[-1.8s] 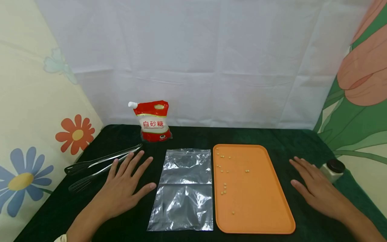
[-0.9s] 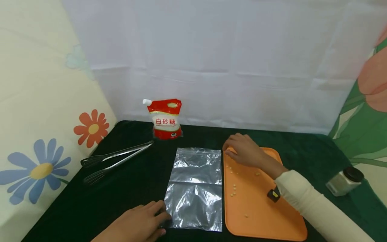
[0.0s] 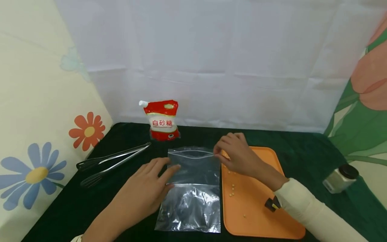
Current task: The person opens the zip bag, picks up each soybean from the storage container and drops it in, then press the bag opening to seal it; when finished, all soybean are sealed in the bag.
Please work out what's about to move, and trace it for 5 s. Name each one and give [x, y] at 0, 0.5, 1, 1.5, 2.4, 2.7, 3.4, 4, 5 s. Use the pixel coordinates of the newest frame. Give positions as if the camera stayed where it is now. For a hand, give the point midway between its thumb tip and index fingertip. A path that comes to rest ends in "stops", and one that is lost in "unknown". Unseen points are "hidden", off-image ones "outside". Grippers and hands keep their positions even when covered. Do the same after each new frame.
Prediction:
clear plastic zip bag: [191, 190] [191, 196] [188, 197] stops
soybean: hidden hidden hidden hidden [256, 173] [257, 172] [228, 170] [199, 169] [199, 169]
left hand: [165, 180] [169, 174] [167, 173] stops
right hand: [202, 155] [204, 169] [201, 172] [211, 159] [242, 170] [241, 168] [195, 158] [198, 153] [239, 171]

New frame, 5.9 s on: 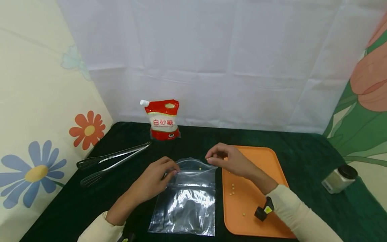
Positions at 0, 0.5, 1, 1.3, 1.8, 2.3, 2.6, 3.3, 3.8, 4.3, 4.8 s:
soybean: [236, 173] [236, 173] [236, 173] [236, 173] [235, 173] [218, 161] [209, 162] [202, 166] [196, 169] stops
soybean: [237, 159] [237, 159] [237, 159] [237, 159] [237, 159] [237, 159] [237, 159] [237, 159] [237, 159] [237, 159] [219, 153]
right hand: [197, 158] [191, 160] [212, 157] [224, 168] [222, 172] [207, 161] [198, 161] [197, 158] [223, 151] [223, 157] [207, 152]

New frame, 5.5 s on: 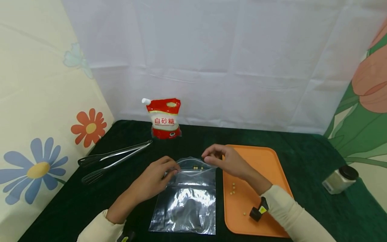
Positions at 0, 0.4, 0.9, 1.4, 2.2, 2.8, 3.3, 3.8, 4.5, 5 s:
soybean: [203, 162] [193, 168] [193, 168] [193, 168] [193, 168] hidden hidden hidden hidden hidden
soybean: [229, 167] [229, 167] [229, 167] [229, 165] [204, 160] hidden hidden hidden hidden hidden
right hand: [194, 157] [207, 154] [217, 164] [214, 163] [194, 158] [204, 154] [216, 169] [216, 169] [192, 157] [211, 156]

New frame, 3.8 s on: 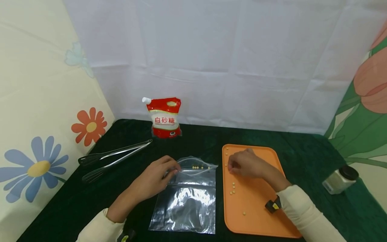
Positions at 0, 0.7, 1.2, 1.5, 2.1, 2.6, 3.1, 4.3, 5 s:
soybean: [226, 165] [226, 165] [226, 165] [226, 165] [224, 160] [206, 160] hidden hidden hidden
soybean: [233, 184] [233, 184] [233, 184] [233, 184] [233, 184] [233, 184] [233, 184] [233, 184] [207, 163]
right hand: [216, 169] [192, 156] [211, 156] [212, 163] [210, 159] [195, 158] [195, 155] [219, 181] [195, 162]

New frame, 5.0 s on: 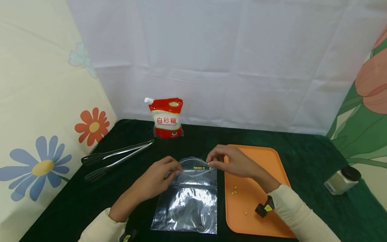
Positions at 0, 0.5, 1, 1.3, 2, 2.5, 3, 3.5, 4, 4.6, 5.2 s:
soybean: [235, 188] [235, 188] [235, 188] [235, 188] [235, 186] [214, 166] hidden hidden hidden hidden hidden
soybean: [235, 192] [235, 192] [235, 192] [235, 192] [235, 192] [235, 192] [235, 192] [235, 192] [235, 191] [220, 168] hidden
right hand: [197, 162] [195, 160] [198, 161] [211, 173] [221, 184] [203, 164] [194, 158] [212, 177] [221, 189] [208, 167] [198, 160]

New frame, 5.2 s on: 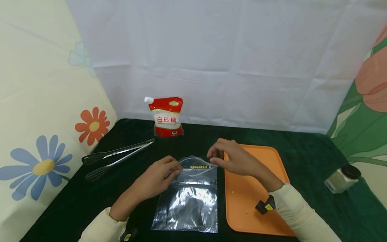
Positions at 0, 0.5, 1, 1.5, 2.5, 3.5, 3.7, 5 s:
soybean: [246, 212] [246, 212] [246, 212] [246, 212] [246, 212] [245, 211] [245, 211] [226, 182]
right hand: [198, 159] [216, 183] [218, 191] [220, 187] [195, 158] [230, 209] [231, 210] [214, 183]

